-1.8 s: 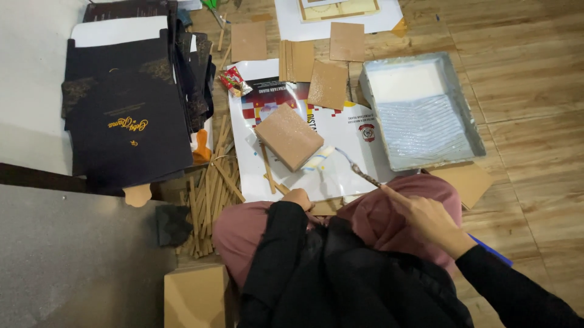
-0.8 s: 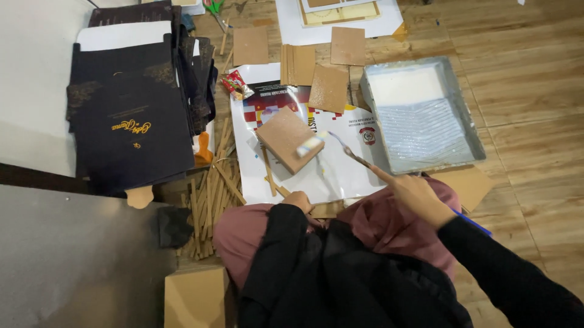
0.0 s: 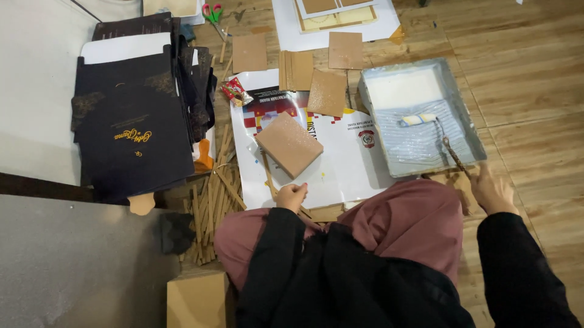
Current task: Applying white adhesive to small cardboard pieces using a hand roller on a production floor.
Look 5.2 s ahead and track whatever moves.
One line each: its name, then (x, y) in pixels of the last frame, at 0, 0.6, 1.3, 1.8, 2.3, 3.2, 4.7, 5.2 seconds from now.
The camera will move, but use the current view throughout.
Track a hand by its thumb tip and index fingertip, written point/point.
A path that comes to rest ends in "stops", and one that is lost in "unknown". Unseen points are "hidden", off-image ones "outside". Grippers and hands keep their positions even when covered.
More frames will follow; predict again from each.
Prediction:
stack of cardboard pieces: (289, 148) (289, 148) (294, 155) (311, 175) (310, 174) (309, 173) (299, 166) (299, 166)
brown cardboard piece: (289, 144) (289, 144) (295, 152) (311, 172) (310, 170) (310, 171) (297, 152) (271, 117)
left hand: (304, 184)/(304, 195) (264, 163)/(270, 171) (268, 163)/(272, 171) (291, 169)/(288, 179) (286, 173)/(291, 180) (289, 173)/(289, 182) (261, 162)/(272, 164) (240, 158)/(249, 154)
right hand: (476, 176)/(483, 164) (334, 129)/(331, 139) (329, 144)/(325, 161) (345, 177)/(338, 183) (349, 183)/(341, 182) (341, 176)/(339, 183) (329, 167)/(329, 162) (296, 127)/(297, 123)

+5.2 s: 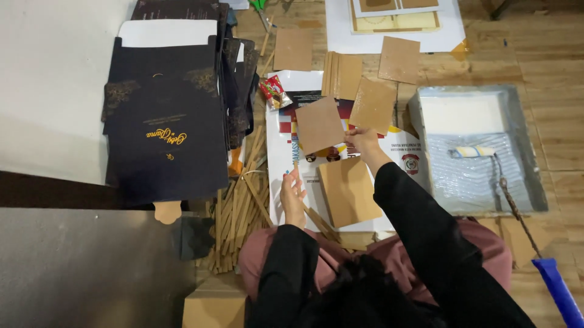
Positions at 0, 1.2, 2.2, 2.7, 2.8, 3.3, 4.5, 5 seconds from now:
left hand: (289, 174)/(296, 168) (311, 181)/(312, 180) (314, 185)/(311, 185) (316, 183)/(317, 182) (317, 183)/(316, 185) (326, 195)/(325, 194) (325, 193)/(324, 196) (318, 191)/(319, 197)
right hand: (346, 138)/(347, 134) (414, 201)/(409, 196) (408, 204)/(403, 200) (394, 215)/(391, 209) (393, 218)/(390, 204) (382, 225)/(385, 209) stops

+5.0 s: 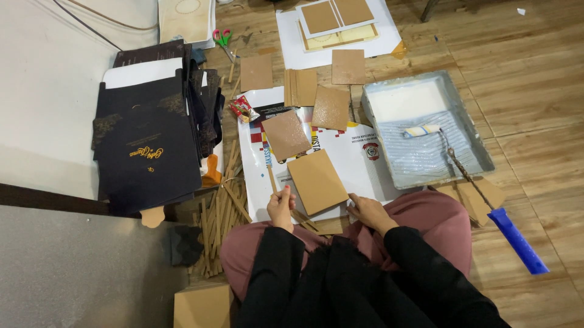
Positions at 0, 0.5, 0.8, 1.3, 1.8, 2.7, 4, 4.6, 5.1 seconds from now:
left hand: (286, 188)/(287, 193) (304, 189)/(307, 197) (336, 226)/(335, 221) (328, 225)/(325, 222) (325, 225)/(331, 213) (319, 213)/(322, 198) (312, 197)/(309, 193) (312, 197)/(308, 198) (307, 189)/(308, 190)
right hand: (349, 208)/(350, 198) (347, 212)/(353, 180) (315, 239)/(313, 181) (307, 220)/(314, 181) (290, 220)/(291, 183) (295, 213)/(285, 195) (315, 159)/(282, 163) (302, 165)/(280, 163) (304, 171)/(313, 162)

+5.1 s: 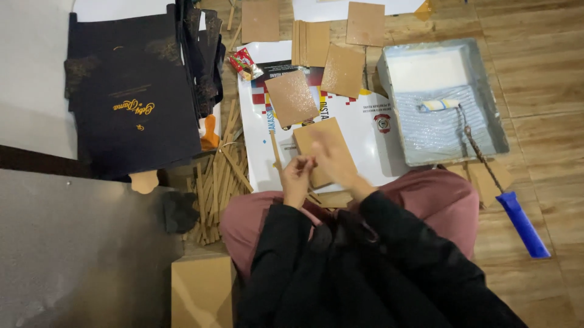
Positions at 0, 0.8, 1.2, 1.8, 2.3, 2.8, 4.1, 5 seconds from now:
paint roller with blue handle: (479, 153) (483, 150) (477, 130) (478, 148) (509, 164) (411, 174) (382, 170) (363, 163)
left hand: (311, 163)/(311, 164) (318, 182)/(316, 178) (324, 181)/(319, 181) (323, 183)/(318, 180) (324, 182)/(319, 179) (328, 186)/(328, 191) (330, 186)/(327, 191) (352, 213)/(342, 213)
right hand: (312, 144)/(320, 134) (492, 168)/(495, 149) (486, 147)/(479, 126) (491, 166)/(482, 146) (531, 183)/(515, 162) (453, 205)/(418, 174) (416, 195)/(385, 171) (391, 184)/(365, 163)

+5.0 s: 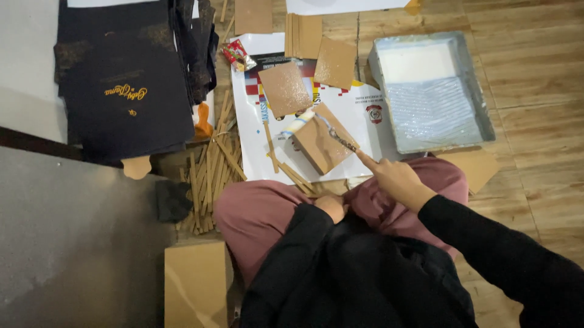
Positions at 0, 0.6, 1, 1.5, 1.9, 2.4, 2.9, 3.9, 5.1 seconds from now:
paint roller with blue handle: (360, 153) (383, 179) (418, 190) (380, 141) (413, 173) (481, 139) (464, 147) (456, 150) (456, 150)
left hand: (348, 204)/(338, 205) (347, 203)/(337, 204) (346, 206)/(336, 204) (346, 209)/(336, 208) (346, 209)/(338, 206) (346, 209)/(339, 203) (321, 180)/(313, 188) (298, 147)/(304, 151) (295, 148)/(299, 150)
right hand: (388, 174)/(362, 152) (420, 205)/(391, 182) (452, 223)/(427, 191) (407, 165)/(389, 137) (446, 196)/(422, 171) (501, 163)/(505, 143) (463, 145)/(466, 141) (351, 135)/(351, 138) (357, 164)/(354, 157)

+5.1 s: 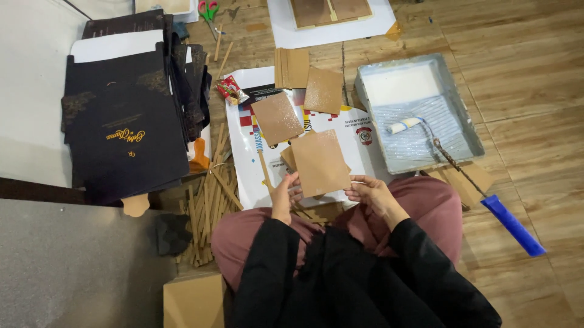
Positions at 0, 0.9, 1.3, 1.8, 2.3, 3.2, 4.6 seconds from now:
paint roller with blue handle: (454, 164) (454, 164) (454, 164) (454, 164) (454, 164) (454, 164) (504, 173)
brown cardboard piece: (321, 162) (290, 79) (266, 37) (235, 38) (236, 35) (230, 46) (230, 46)
left hand: (293, 175)/(297, 175) (270, 174)/(282, 170) (277, 174)/(282, 176) (277, 170)/(283, 179) (277, 173)/(284, 175) (270, 175)/(291, 173) (270, 176)/(286, 172)
right hand: (355, 186)/(351, 179) (323, 115)/(320, 107) (299, 76)/(298, 69) (265, 64)/(266, 59) (267, 56)/(269, 52) (472, 178)/(489, 166) (527, 194)/(513, 174)

